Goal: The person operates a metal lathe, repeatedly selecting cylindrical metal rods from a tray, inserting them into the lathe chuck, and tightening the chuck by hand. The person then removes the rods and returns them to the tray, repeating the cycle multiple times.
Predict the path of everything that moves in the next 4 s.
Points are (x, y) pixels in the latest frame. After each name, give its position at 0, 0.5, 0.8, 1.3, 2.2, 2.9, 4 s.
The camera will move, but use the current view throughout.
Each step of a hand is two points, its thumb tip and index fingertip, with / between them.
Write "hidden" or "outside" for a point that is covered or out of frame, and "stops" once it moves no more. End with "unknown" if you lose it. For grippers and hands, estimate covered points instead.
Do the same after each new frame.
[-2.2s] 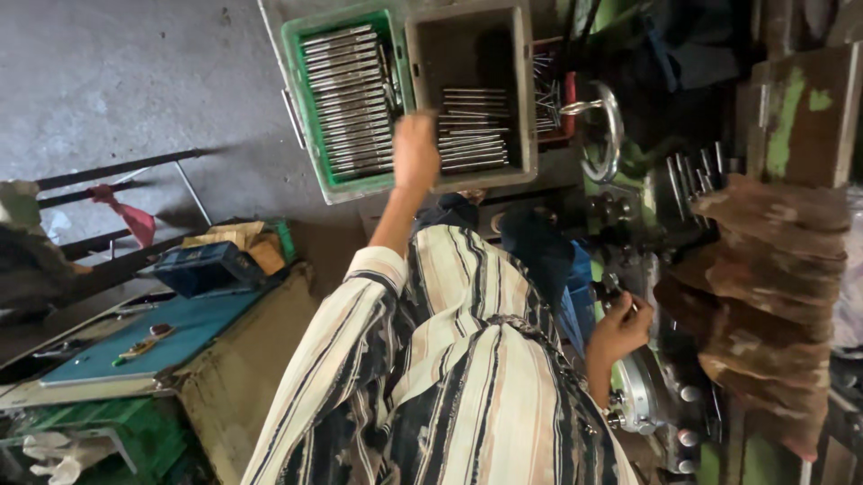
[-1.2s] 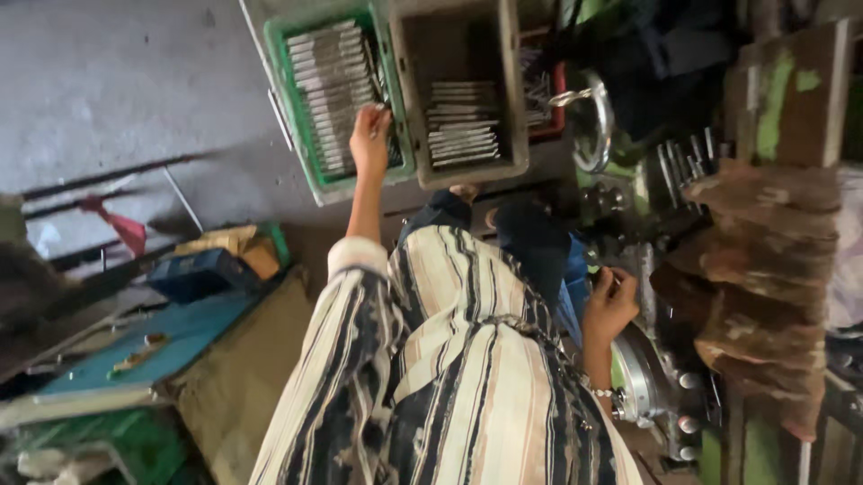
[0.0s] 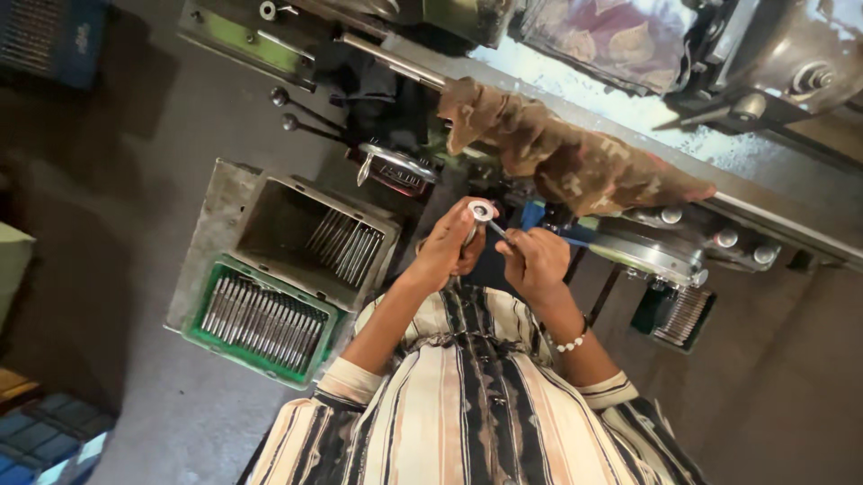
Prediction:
steel rod: (472, 232) (496, 229) (428, 241) (506, 240) (678, 170) (709, 84) (661, 39)
steel rod: hidden hidden hidden outside outside outside (655, 20)
metal lathe dog clamp: (484, 214) (505, 227) (503, 294) (535, 187) (722, 92) (743, 21) (611, 17)
left hand: (465, 210)/(488, 216) (504, 243)/(502, 215) (491, 303)/(502, 271) (489, 173)/(501, 210) (667, 128)/(647, 145) (709, 41)/(691, 62) (626, 10)/(626, 4)
right hand: (492, 241)/(510, 232) (537, 233)/(523, 235) (495, 279)/(504, 297) (544, 205)/(553, 185) (708, 134)/(751, 136) (858, 70)/(832, 96) outside

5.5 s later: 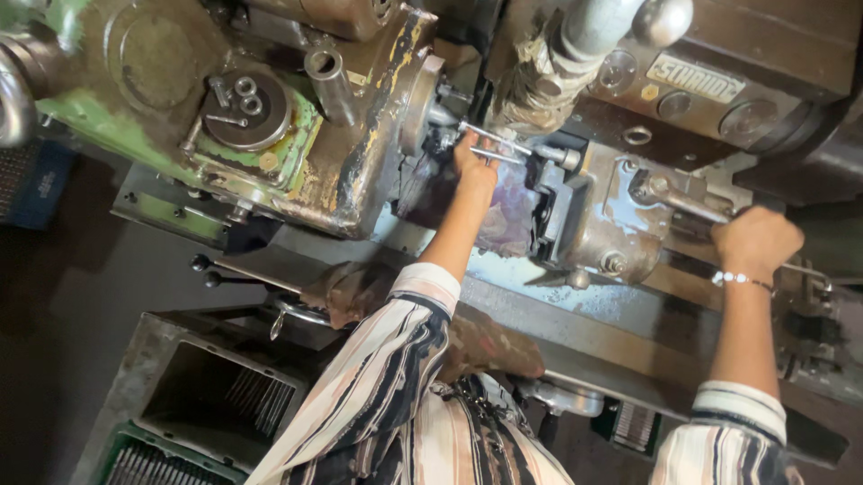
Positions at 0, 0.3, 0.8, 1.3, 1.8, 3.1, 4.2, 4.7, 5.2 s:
steel rod: (494, 156) (489, 145) (464, 169) (327, 231) (255, 375) (242, 364) (212, 409) hidden hidden
metal lathe dog clamp: (446, 143) (442, 135) (430, 146) (329, 243) (280, 376) (219, 383) (310, 425) (301, 436) (307, 440)
left hand: (468, 126)/(473, 126) (463, 116)/(468, 120) (449, 137)/(449, 139) (346, 251)/(340, 238) (274, 370)/(275, 370) (256, 350)/(249, 346) (229, 418)/(221, 403) (195, 470)/(179, 457) (157, 484)/(141, 479)
right hand: (722, 229)/(744, 232) (701, 241)/(720, 244) (783, 403)/(777, 400) (550, 332)/(563, 318) (321, 353)/(314, 364) (220, 375)/(245, 382) (360, 396)/(366, 393) (352, 410)/(356, 404) (354, 408)/(357, 402)

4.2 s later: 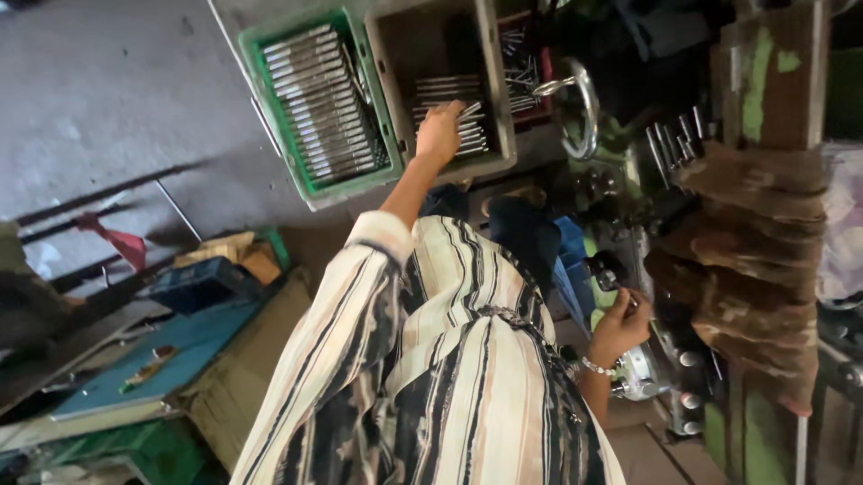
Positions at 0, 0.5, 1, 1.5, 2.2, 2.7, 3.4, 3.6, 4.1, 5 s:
steel rod: hidden hidden hidden (340, 111) (322, 126) (641, 279) (828, 392) (767, 418) (858, 432) outside
metal lathe dog clamp: (618, 286) (580, 271) (575, 274) (567, 274) (578, 249) (738, 274) (804, 370) (749, 400) outside outside
left hand: (451, 132)/(461, 111) (395, 141)/(398, 116) (335, 101)/(327, 78) (325, 127)/(320, 111) (328, 124)/(331, 113) (729, 279)/(702, 278) (836, 414)/(860, 387) (757, 438)/(808, 419) outside outside
right hand: (625, 288)/(628, 290) (587, 277)/(591, 276) (587, 277)/(593, 276) (579, 278)/(584, 276) (589, 256)/(596, 253) (753, 310)/(760, 308) (781, 396)/(763, 376) (747, 385)/(719, 388) outside outside

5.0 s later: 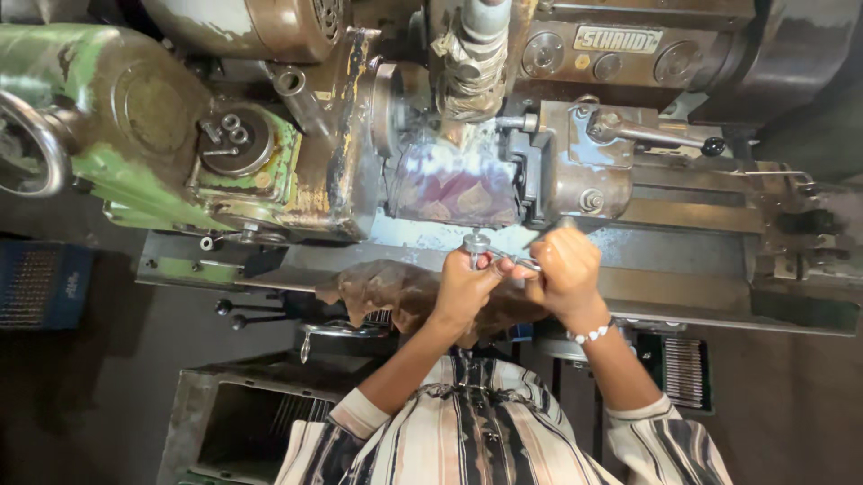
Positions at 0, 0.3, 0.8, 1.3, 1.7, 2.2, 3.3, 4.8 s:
steel rod: (462, 120) (462, 120) (462, 120) (462, 120) (490, 114) (493, 140) (489, 123) (481, 122)
steel rod: (473, 264) (485, 236) (503, 221) (499, 145) (497, 145) (487, 131) (485, 117) (484, 113)
metal lathe dog clamp: hidden hidden hidden (446, 126) (452, 126) (446, 149) (441, 137) (433, 140)
metal lathe dog clamp: (477, 244) (489, 216) (511, 173) (463, 135) (463, 129) (456, 124) (455, 114) (446, 113)
tailstock lever with black knob: (658, 136) (658, 136) (658, 136) (680, 138) (681, 131) (680, 132) (684, 130) (671, 141)
left hand: (512, 257)/(495, 266) (515, 234)/(503, 245) (523, 182)/(511, 198) (483, 122)/(483, 121) (480, 115)/(479, 118) (465, 129)/(463, 130) (462, 115)/(461, 117) (453, 116)/(454, 114)
right hand: (514, 259)/(536, 252) (526, 226)/(558, 238) (616, 182)/(613, 192) (713, 149)/(723, 142) (712, 144)/(731, 141) (720, 141)/(733, 137) (720, 140)/(734, 136) (704, 157)/(721, 156)

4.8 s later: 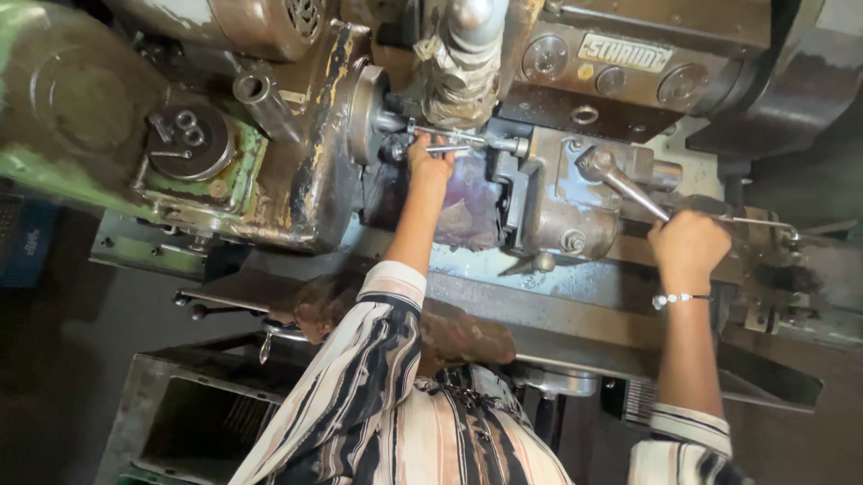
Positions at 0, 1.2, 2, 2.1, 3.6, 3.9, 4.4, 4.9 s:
steel rod: (444, 148) (445, 146) (425, 171) (416, 183) outside outside outside (168, 480)
metal lathe dog clamp: (398, 152) (399, 150) (389, 140) (386, 140) (236, 428) (259, 425) (250, 394) (340, 394)
tailstock lever with black knob: (636, 194) (636, 182) (649, 179) (649, 179) hidden hidden hidden hidden
left hand: (421, 129)/(423, 127) (418, 127)/(424, 127) (428, 143)/(415, 124) (420, 141)/(414, 125) (221, 430)/(210, 438) (215, 403)/(219, 412) (244, 420)/(233, 413) (221, 464)/(211, 451)
right hand: (665, 219)/(682, 221) (661, 203)/(682, 201) (604, 372)/(607, 372) (555, 340)/(561, 328) (254, 404)/(264, 423) (250, 398)/(258, 417) (264, 390)/(274, 382) (347, 385)/(352, 381)

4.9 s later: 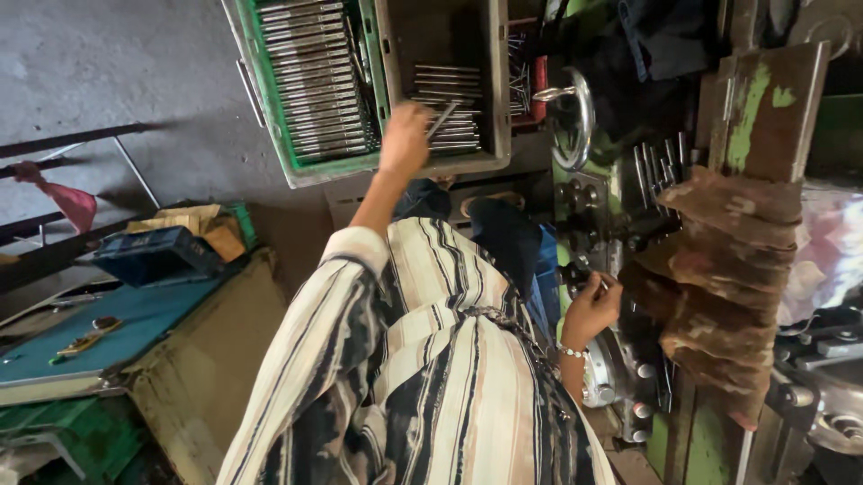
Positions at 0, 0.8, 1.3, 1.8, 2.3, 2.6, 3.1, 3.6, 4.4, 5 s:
steel rod: hidden hidden hidden hidden (442, 100) (400, 73) (425, 51) (425, 51) (430, 60) hidden
metal lathe dog clamp: (593, 276) (562, 295) (549, 294) (552, 297) (556, 291) (553, 299) (536, 310) (531, 311) (537, 297) (542, 297)
left hand: (416, 134)/(428, 115) (428, 117)/(428, 90) (417, 115)/(425, 79) (420, 134)/(415, 78) (432, 136)/(440, 109) (424, 107)/(418, 86) (407, 71)/(402, 72) (417, 33)/(416, 42) (434, 72)/(429, 55) (449, 113)/(442, 77)
right hand: (596, 273)/(598, 275) (567, 297)/(573, 298) (555, 299)/(560, 301) (555, 301)/(560, 304) (558, 297)/(562, 299) (553, 304)/(559, 303) (541, 313)/(546, 312) (536, 314)/(541, 313) (542, 305)/(547, 305) (545, 303)/(550, 302)

